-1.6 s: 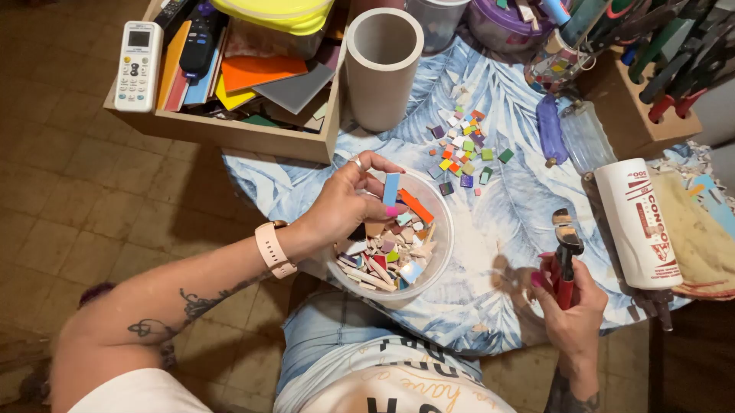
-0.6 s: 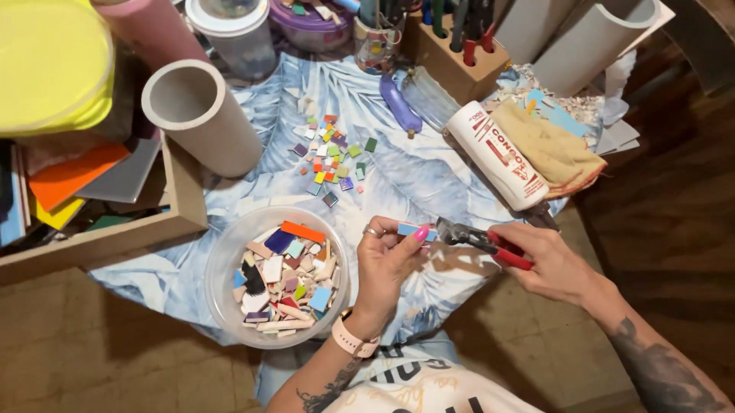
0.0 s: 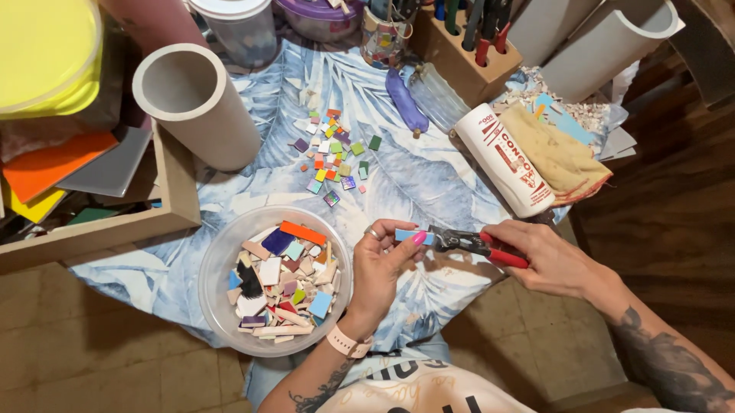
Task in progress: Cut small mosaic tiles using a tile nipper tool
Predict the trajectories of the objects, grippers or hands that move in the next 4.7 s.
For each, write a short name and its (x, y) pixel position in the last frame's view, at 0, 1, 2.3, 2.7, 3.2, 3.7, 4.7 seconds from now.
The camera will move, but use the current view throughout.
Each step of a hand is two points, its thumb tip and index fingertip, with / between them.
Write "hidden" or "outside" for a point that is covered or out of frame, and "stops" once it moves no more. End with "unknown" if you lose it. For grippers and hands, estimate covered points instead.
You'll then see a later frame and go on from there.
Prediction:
left hand: (421, 235)/(413, 226) (426, 241)/(419, 233) (425, 244)/(420, 240) stops
right hand: (499, 262)/(480, 235) (506, 273)/(481, 242) (505, 275)/(483, 241) (505, 273)/(483, 241) (503, 275)/(480, 243) (504, 274)/(480, 247) (505, 271)/(485, 250)

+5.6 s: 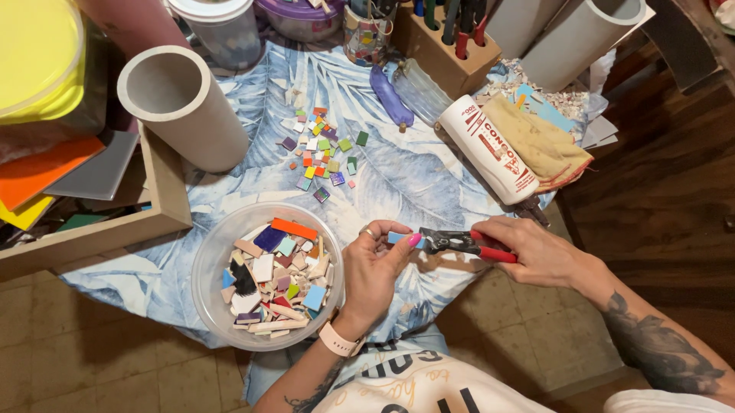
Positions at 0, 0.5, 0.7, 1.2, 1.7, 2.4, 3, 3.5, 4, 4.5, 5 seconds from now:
red-handled tile nipper: (462, 242) (459, 240) (469, 233) (455, 232) (455, 233) (455, 234) (452, 230) (452, 231) (451, 231) (479, 211) (461, 214)
light blue tile strip: (405, 240) (401, 236) (407, 235) (401, 237) (401, 237) (399, 237) (398, 232) (398, 234) (397, 233) (393, 239) (390, 240)
left hand: (414, 237)/(406, 234) (408, 232)/(404, 227) (398, 231)/(393, 221) (401, 234)/(394, 231) (399, 234)/(394, 231) (398, 234)/(394, 230) (392, 230)/(406, 214) (393, 229)/(409, 214) (390, 229)/(405, 214) (383, 230)/(403, 226) (378, 231)/(394, 229)
right hand: (491, 261)/(468, 234) (492, 260)/(470, 237) (495, 256)/(475, 230) (486, 257)/(461, 225) (486, 258)/(461, 226) (484, 261)/(460, 234) (483, 256)/(470, 242) (485, 258)/(470, 242) (483, 253)/(474, 245) (421, 249)/(445, 225) (414, 246)/(435, 229)

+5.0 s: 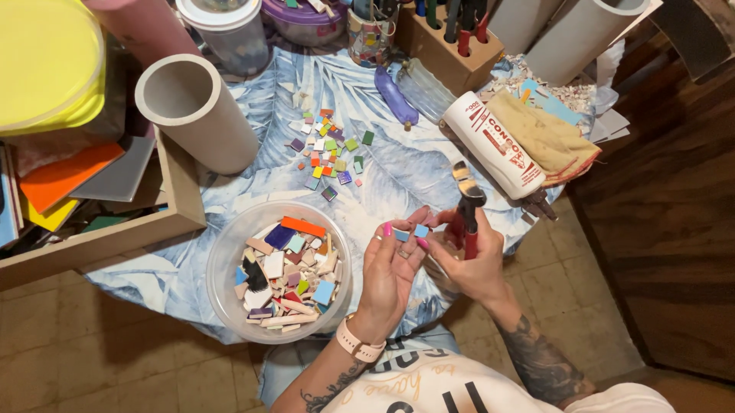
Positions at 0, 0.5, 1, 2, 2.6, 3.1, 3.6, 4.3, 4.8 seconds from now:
red-handled tile nipper: (469, 206) (367, 130) (449, 167) (464, 215) (466, 230) (461, 234) (460, 233) (469, 227) (466, 230)
light blue tile strip: (400, 234) (383, 244) (394, 241) (412, 232) (415, 235) (414, 233) (412, 232) (418, 229) (420, 232)
small light blue tile square: (421, 231) (394, 197) (371, 170) stops
left hand: (388, 225)/(403, 223) (393, 260)/(394, 228) (388, 234)/(402, 218) (398, 229)/(408, 209) (408, 230)/(417, 206) (408, 225)/(419, 199) (406, 231)/(416, 210) (403, 228)/(413, 232) (414, 226)/(423, 245)
right hand: (423, 238)/(443, 221) (371, 176)/(375, 153) (427, 217)/(440, 197) (484, 240)/(471, 212) (484, 255)/(467, 232) (479, 258)/(463, 234) (477, 257)/(462, 232) (491, 251)/(477, 229) (490, 255)/(475, 234)

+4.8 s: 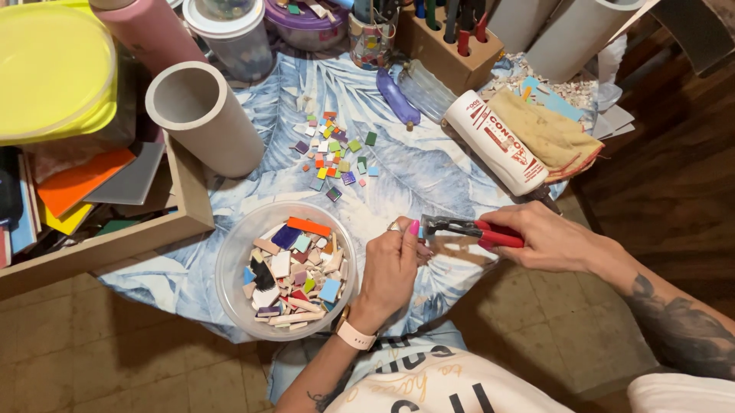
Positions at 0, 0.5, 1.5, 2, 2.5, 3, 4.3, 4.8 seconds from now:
red-handled tile nipper: (466, 228) (464, 229) (460, 218) (458, 220) (462, 203) (459, 200) (486, 203) (468, 207)
light blue tile strip: (420, 231) (418, 231) (411, 218) (412, 221) (418, 219) (420, 223) hidden (426, 226)
left hand: (414, 225)/(423, 244) (411, 226)/(420, 247) (401, 218)/(412, 195) (406, 219)/(415, 201) (397, 218)/(408, 200) (395, 222)/(407, 212) (435, 233)/(438, 206) (432, 230)/(437, 234)
right hand: (491, 252)/(476, 232) (488, 252)/(472, 229) (488, 244)/(476, 228) (489, 244)/(475, 231) (466, 237)/(466, 213) (420, 234)/(439, 209) (434, 250)/(448, 218) (440, 233)/(445, 212)

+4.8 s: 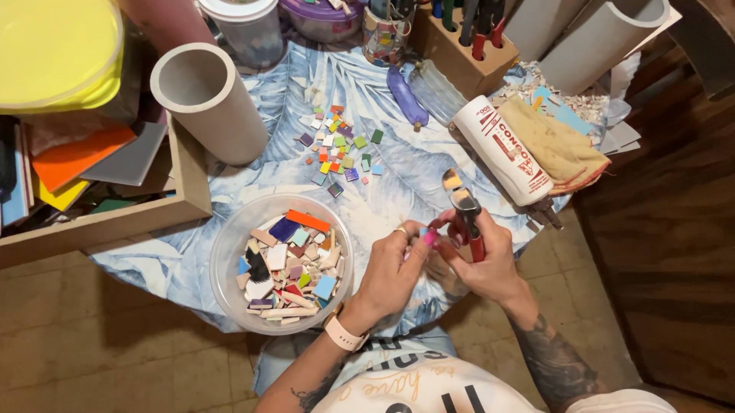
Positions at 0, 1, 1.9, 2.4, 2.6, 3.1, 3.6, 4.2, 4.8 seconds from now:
red-handled tile nipper: (467, 216) (463, 236) (463, 239) (464, 240) (464, 240) (476, 241) stops
left hand: (430, 236)/(435, 240) (406, 222)/(406, 249) (410, 224)/(413, 251) (408, 225)/(410, 252) (411, 226)/(412, 251) (423, 228)/(422, 252) stops
right hand: (438, 239)/(444, 219) (494, 262)/(470, 230) (489, 265)/(471, 237) (491, 266)/(470, 234) (489, 266)/(470, 236) (507, 267)/(489, 245) stops

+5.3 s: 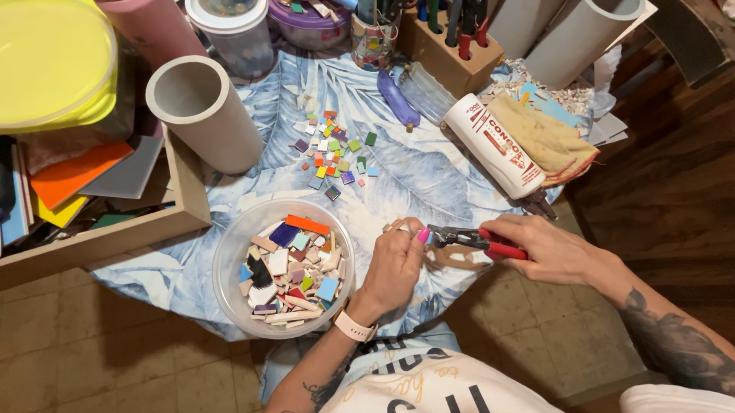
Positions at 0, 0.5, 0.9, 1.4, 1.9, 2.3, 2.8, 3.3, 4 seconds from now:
red-handled tile nipper: (473, 239) (473, 241) (473, 243) (474, 243) (473, 244) (474, 243) (501, 208) (466, 183) (467, 170)
left hand: (423, 230)/(424, 250) (425, 231)/(426, 251) (425, 233)/(425, 254) (425, 233)/(426, 252) (424, 234)/(426, 252) (424, 233)/(426, 254) (453, 272)/(463, 278) (361, 149)/(356, 154) (302, 172)/(319, 152)
right hand: (498, 261)/(478, 236) (499, 264)/(482, 241) (498, 266)/(485, 247) (502, 268)/(486, 250) (501, 269)/(489, 254) (502, 266)/(488, 250) (486, 236)/(473, 218) (451, 209)/(441, 199) (450, 200)/(440, 189)

